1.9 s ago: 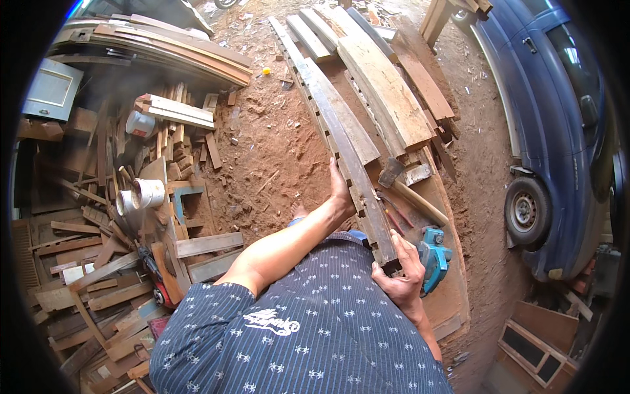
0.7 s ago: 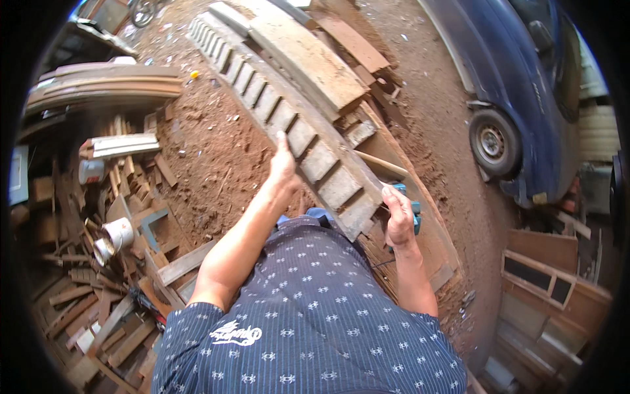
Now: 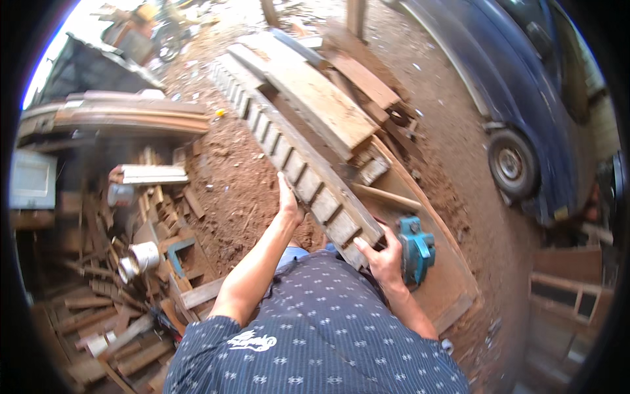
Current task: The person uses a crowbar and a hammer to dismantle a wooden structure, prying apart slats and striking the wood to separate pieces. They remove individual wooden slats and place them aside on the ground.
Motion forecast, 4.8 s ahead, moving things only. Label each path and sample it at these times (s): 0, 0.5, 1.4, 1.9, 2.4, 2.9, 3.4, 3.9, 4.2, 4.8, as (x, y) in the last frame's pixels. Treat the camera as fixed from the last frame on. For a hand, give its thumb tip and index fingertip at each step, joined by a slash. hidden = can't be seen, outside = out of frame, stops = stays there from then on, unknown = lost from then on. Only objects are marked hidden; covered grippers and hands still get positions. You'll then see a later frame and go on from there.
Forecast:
long notched wooden beam: (293, 163) (268, 182) (240, 192) (194, 168) (201, 153) (201, 169) (216, 166) (226, 169) (245, 158) (235, 157)
wooden-handled hatchet hammer: (382, 195) (382, 195) (382, 195) (361, 189) (258, 102) (229, 151) (134, 158) (197, 164) (99, 155) (218, 70)
left hand: (281, 171)/(304, 164) (255, 181)/(287, 170) (185, 187)/(208, 178) (144, 171)/(169, 166) (152, 159)/(175, 158) (155, 170)/(177, 170) (178, 161)/(203, 159) (193, 154)/(212, 154) (211, 150)/(227, 152) (194, 153)/(211, 155)
right hand: (358, 242)/(370, 223) (355, 269)/(364, 238) (326, 137)/(332, 138) (368, 203)/(375, 195) (251, 154)/(257, 129) (271, 179)/(271, 154) (187, 174)/(191, 147) (252, 176)/(255, 154) (174, 147)/(176, 125) (249, 117)/(265, 94)

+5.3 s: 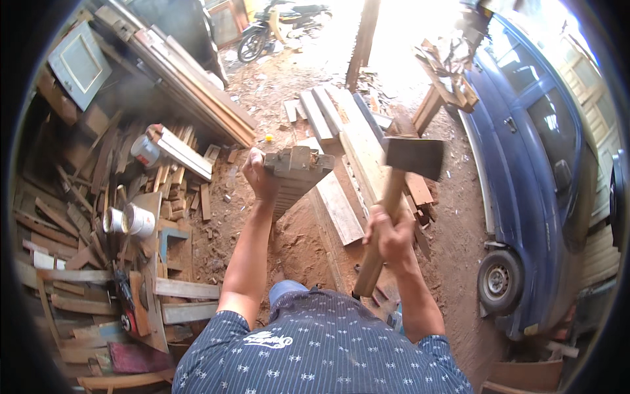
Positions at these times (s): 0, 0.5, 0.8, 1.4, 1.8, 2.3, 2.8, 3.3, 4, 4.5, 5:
long notched wooden beam: (295, 177) (280, 192) (245, 206) (228, 216) (224, 223) (227, 206) (225, 222) (202, 157) (246, 138) (351, 162) (327, 186)
wooden-handled hatchet hammer: (396, 192) (384, 206) (399, 279) (391, 251) (396, 253) stops
short pale wooden plank: (337, 205) (337, 205) (337, 205) (337, 205) (337, 205) (347, 143) (372, 166) stops
left hand: (253, 152)/(263, 164) (255, 171)/(250, 175) (211, 186)/(202, 180) (179, 196)/(174, 204) (174, 209)/(169, 210) (170, 194)/(184, 195) (174, 210)/(192, 211) (116, 85)/(148, 75) (222, 178)/(258, 165) (298, 126)/(360, 123) (291, 159)/(330, 159)
right hand: (375, 210)/(374, 207) (371, 229)/(378, 218) (394, 297)/(401, 286) (387, 255)/(395, 246) (325, 222)/(344, 197) (357, 203)/(369, 182) (310, 224)/(316, 196) (235, 226)/(253, 208) (245, 270)/(305, 215) (370, 323)/(395, 318) (454, 380)/(477, 374)

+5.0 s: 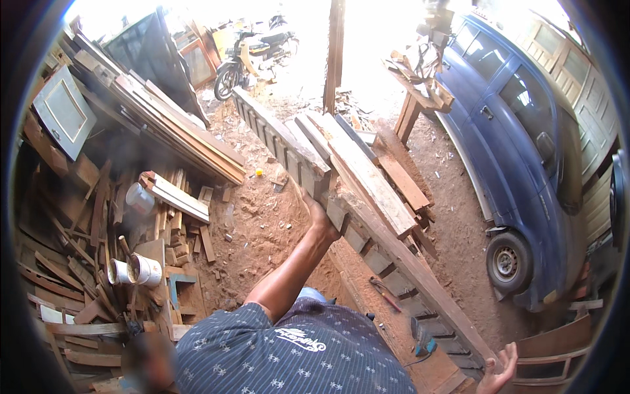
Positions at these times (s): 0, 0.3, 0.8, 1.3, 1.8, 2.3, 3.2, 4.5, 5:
long notched wooden beam: (340, 207) (324, 211) (300, 187) (293, 180) (279, 179) (292, 189) (266, 208) (311, 191) (310, 192)
wooden-handled hatchet hammer: (410, 258) (410, 258) (410, 258) (410, 258) (410, 258) (410, 258) (415, 259) (341, 142) (366, 131)
left hand: (299, 188)/(334, 182) (293, 199)/(321, 198) (287, 176)/(299, 175) (275, 161)/(291, 172) (251, 154)/(265, 152) (264, 166)/(278, 162) (241, 175)/(256, 175) (289, 159)/(296, 172) (288, 160)/(294, 176)
right hand: (492, 356)/(512, 345) (474, 354)/(493, 320) (301, 189)/(311, 178) (297, 172)/(299, 164) (381, 263)/(396, 252) (395, 302)/(402, 292) (415, 276)/(419, 272) (356, 165)/(356, 178) (366, 155)/(361, 167)

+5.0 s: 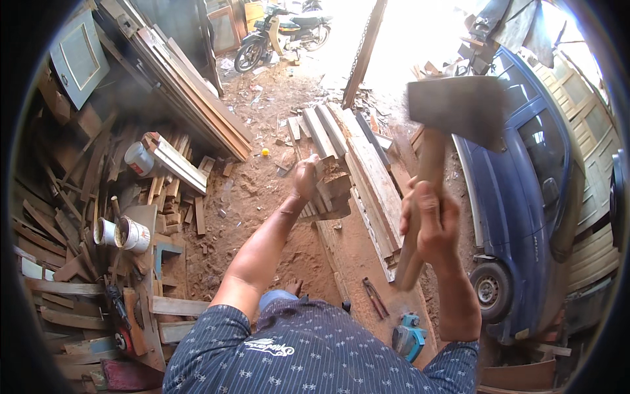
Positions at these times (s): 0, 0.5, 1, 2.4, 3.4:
long notched wooden beam: (329, 192) (333, 193) (322, 195) (255, 221) (318, 233)
wooden-handled hatchet hammer: (431, 163) (397, 190) (378, 209) (394, 293) (394, 293)
left hand: (313, 154)/(315, 171) (316, 155)/(321, 172) (302, 160)/(310, 165) (222, 195)/(229, 191) (268, 204)/(288, 192)
right hand: (419, 182)/(405, 189) (380, 209)/(381, 219) (373, 224)/(374, 227) (409, 362)/(414, 355) (331, 266)/(351, 228)

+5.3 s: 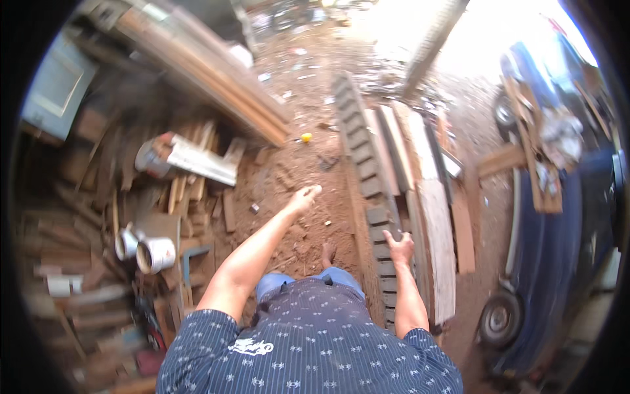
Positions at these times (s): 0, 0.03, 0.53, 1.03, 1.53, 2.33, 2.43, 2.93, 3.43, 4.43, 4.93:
long notched wooden beam: (379, 207) (376, 201) (380, 193) (381, 209) (387, 243) stops
long dark steel crowbar: hidden hidden hidden hidden hidden (115, 373) (115, 373) (115, 373) (118, 372) hidden outside
small wood chip: (316, 189) (305, 197) (251, 286) hidden hidden hidden hidden hidden hidden hidden hidden
left hand: (322, 188)/(319, 191) (312, 195)/(309, 198) (245, 283)/(250, 289) (253, 352)/(258, 351) (237, 391)/(242, 388) (184, 391)/(184, 390) (163, 382)/(164, 381) (130, 365)/(123, 365) (135, 369)/(129, 371) (92, 379)/(88, 368) (113, 380)/(118, 385)
right hand: (385, 232)/(402, 235) (385, 231)/(401, 234) (397, 239)/(412, 236) (381, 236)/(401, 221) (277, 269)/(283, 264) (168, 363)/(169, 357) (165, 359)/(166, 354) (124, 364)/(122, 359) (122, 367)/(122, 364) unknown

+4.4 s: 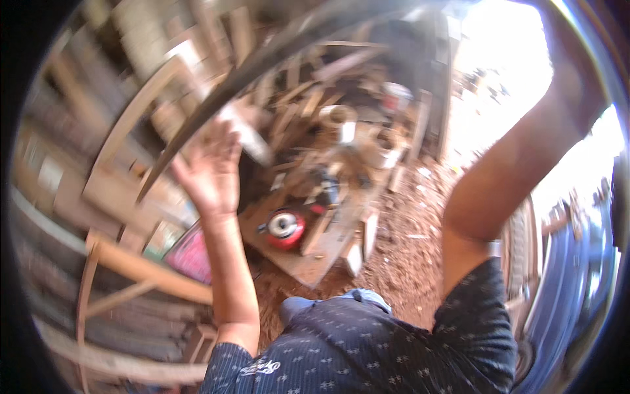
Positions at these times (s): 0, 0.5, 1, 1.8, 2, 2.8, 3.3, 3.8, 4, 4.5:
long notched wooden beam: (516, 227) (516, 227) (516, 227) (516, 227) (514, 220) (508, 232) (506, 239) stops
wooden-handled hatchet hammer: hidden (515, 302) (515, 302) (515, 302) (515, 302) (515, 302) (509, 312) (514, 312) (509, 297) (514, 224)
long dark steel crowbar: (285, 44) (501, 232) (529, 206) (539, 163) (546, 171) (560, 170) (560, 169) (560, 153) (553, 141) (532, 113)
left hand: (176, 156)/(207, 131) (440, 161)/(439, 176) (518, 147)/(511, 168) (526, 143)/(519, 156) (537, 146)/(531, 158) (549, 157)/(544, 167) (551, 152)/(546, 162) (555, 129)/(551, 137) (547, 113)/(545, 124) (523, 90)/(522, 103)
right hand: (550, 25)/(546, 22) (503, 253)/(497, 255) (469, 280)/(465, 282) (505, 251)/(518, 251) (503, 244)/(518, 240) (500, 277)/(512, 272) (508, 313)/(512, 319) (513, 308)/(509, 318) (508, 291)/(502, 297) (511, 219)/(509, 223)

